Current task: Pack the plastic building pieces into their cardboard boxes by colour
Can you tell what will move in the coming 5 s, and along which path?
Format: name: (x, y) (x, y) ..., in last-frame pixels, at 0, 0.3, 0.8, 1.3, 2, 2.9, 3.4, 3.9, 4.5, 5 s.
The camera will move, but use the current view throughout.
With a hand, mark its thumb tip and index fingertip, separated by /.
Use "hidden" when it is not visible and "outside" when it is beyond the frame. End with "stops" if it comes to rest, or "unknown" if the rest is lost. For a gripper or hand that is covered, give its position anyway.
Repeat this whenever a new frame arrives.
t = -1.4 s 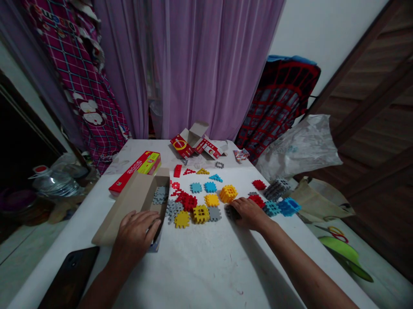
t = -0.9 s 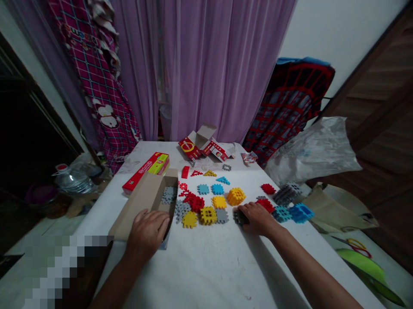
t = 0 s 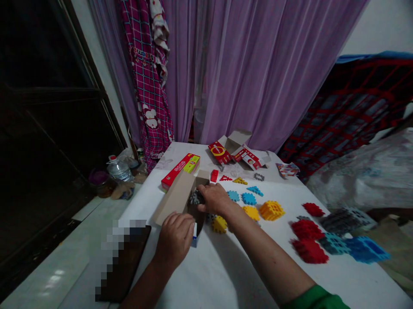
stack of grey building pieces: (197, 198) (195, 210) (195, 210) (195, 210) (195, 210) (195, 210) hidden hidden hidden hidden
stack of grey building pieces: (253, 227) (253, 227) (254, 227) (254, 230) (253, 232) (258, 223) (189, 217) (187, 224) stops
left hand: (191, 223)/(194, 225) (196, 233)/(198, 220) (191, 240)/(195, 225) (192, 250)/(199, 242) (190, 240)/(201, 228) (186, 245)/(195, 245) (186, 248)/(194, 241) (184, 245)/(191, 250) (259, 231)/(258, 233) (268, 196)/(269, 195)
right hand: (198, 208)/(198, 191) (221, 194)/(219, 186) (265, 239)/(252, 222) (259, 241)/(250, 224) (258, 243)/(250, 224) (258, 232)/(253, 213) (189, 230)/(192, 210) (271, 221)/(264, 217) (340, 231)/(334, 231) (320, 223)/(314, 221)

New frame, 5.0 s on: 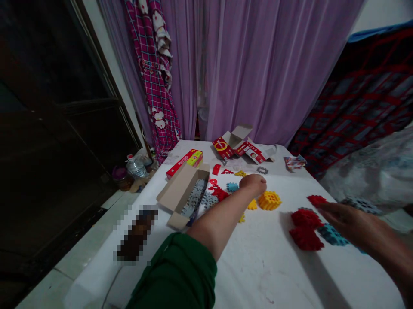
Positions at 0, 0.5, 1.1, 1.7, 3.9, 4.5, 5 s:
small grey square frame piece: (262, 170) (262, 170) (262, 170) (262, 170) (264, 168) (215, 174) (206, 178)
left hand: (264, 185)/(267, 185) (259, 220)/(265, 218) (237, 224)/(246, 219) (226, 221)/(232, 216) (203, 194)/(205, 186) (182, 192)/(185, 185) (179, 196)/(183, 189)

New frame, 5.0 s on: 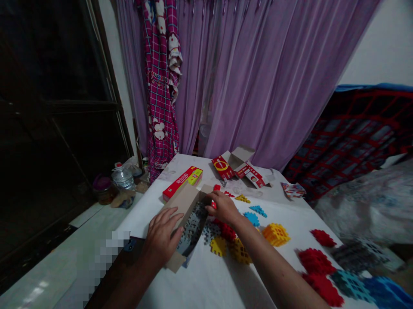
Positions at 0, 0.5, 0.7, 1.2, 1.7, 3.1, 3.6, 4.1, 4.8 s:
stack of grey building pieces: (371, 252) (371, 252) (371, 252) (362, 245) (339, 215) (196, 215) (196, 215) (196, 215) hidden
stack of grey building pieces: (355, 257) (355, 257) (355, 257) (355, 257) (355, 257) (355, 257) (351, 251) (276, 207) (193, 222)
left hand: (178, 226)/(183, 215) (186, 225)/(188, 216) (190, 224)/(192, 217) (183, 229)/(186, 220) (186, 237)/(184, 216) (184, 240)/(183, 218) (182, 237)/(181, 216) (175, 233)/(179, 216) (165, 238)/(171, 219)
right hand: (208, 207)/(206, 197) (307, 219)/(302, 212) (358, 231)/(363, 218) (356, 245)/(361, 232) (327, 221)/(329, 207) (364, 235)/(366, 227) (350, 249)/(350, 237) (273, 215)/(269, 196) (206, 222)/(204, 207)

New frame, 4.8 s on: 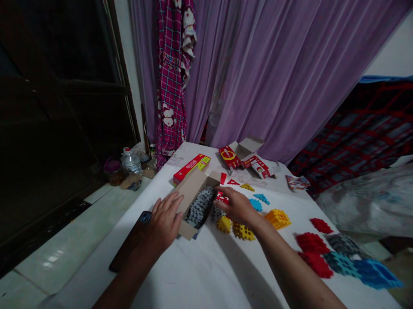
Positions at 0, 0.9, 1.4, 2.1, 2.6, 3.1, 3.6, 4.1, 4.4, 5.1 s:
stack of grey building pieces: (343, 245) (338, 240) (295, 224) (227, 200) (200, 203) (201, 205) hidden hidden hidden hidden
grey building piece: hidden hidden hidden hidden hidden (218, 183) (214, 180) (214, 185) (210, 187) (208, 190)
left hand: (179, 212)/(183, 198) (192, 212)/(195, 198) (186, 209)/(188, 196) (181, 213)/(187, 200) (177, 214)/(184, 199) (178, 214)/(186, 200) (178, 215)/(184, 201) stops
right hand: (215, 202)/(213, 189) (335, 236)/(344, 232) unknown

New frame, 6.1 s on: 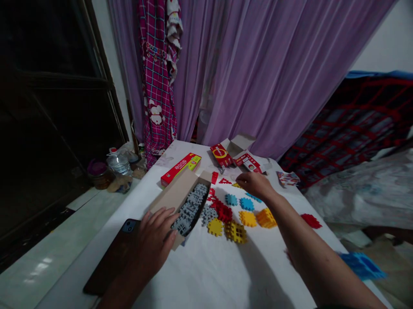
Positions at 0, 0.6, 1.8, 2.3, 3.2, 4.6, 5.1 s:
grey toothed building piece: (209, 215) (207, 214) (208, 210) (181, 219) hidden hidden hidden
left hand: (171, 229)/(178, 216) (169, 230)/(176, 218) (189, 230)/(188, 225) (166, 227)/(167, 229) (190, 219)/(189, 220) (174, 227)/(178, 221) (170, 229)/(174, 223)
right hand: (239, 182)/(236, 183) (209, 221)/(204, 211) (217, 213)/(209, 205) (187, 225)/(178, 212) (213, 206)/(208, 206) (211, 220)/(206, 212) (214, 215)/(212, 210)

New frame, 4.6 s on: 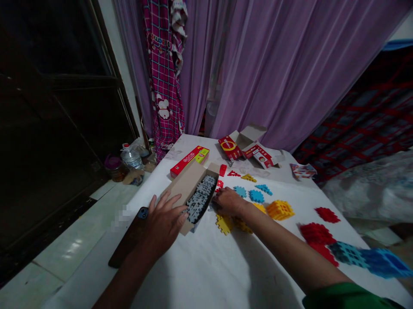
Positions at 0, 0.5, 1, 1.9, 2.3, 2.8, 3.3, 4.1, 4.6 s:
grey toothed building piece: (216, 204) (216, 200) (207, 181) hidden hidden hidden hidden hidden hidden
small grey toothed building piece: hidden hidden hidden (219, 203) (217, 202) (223, 196) (208, 174) hidden hidden
left hand: (184, 214)/(188, 210) (180, 216)/(184, 211) (177, 216)/(181, 210) (173, 216)/(177, 210) (173, 217)/(177, 210) (181, 216)/(186, 209) (179, 216)/(183, 210) (167, 198)/(164, 194) (164, 195)/(165, 194)
right hand: (219, 210)/(215, 203) (223, 206)/(221, 201) (212, 189)/(208, 186) (228, 194)/(227, 195) (219, 202)/(219, 201) (230, 195)/(229, 195) (211, 177)/(211, 178) (246, 172)/(241, 171) (250, 197)/(243, 196)

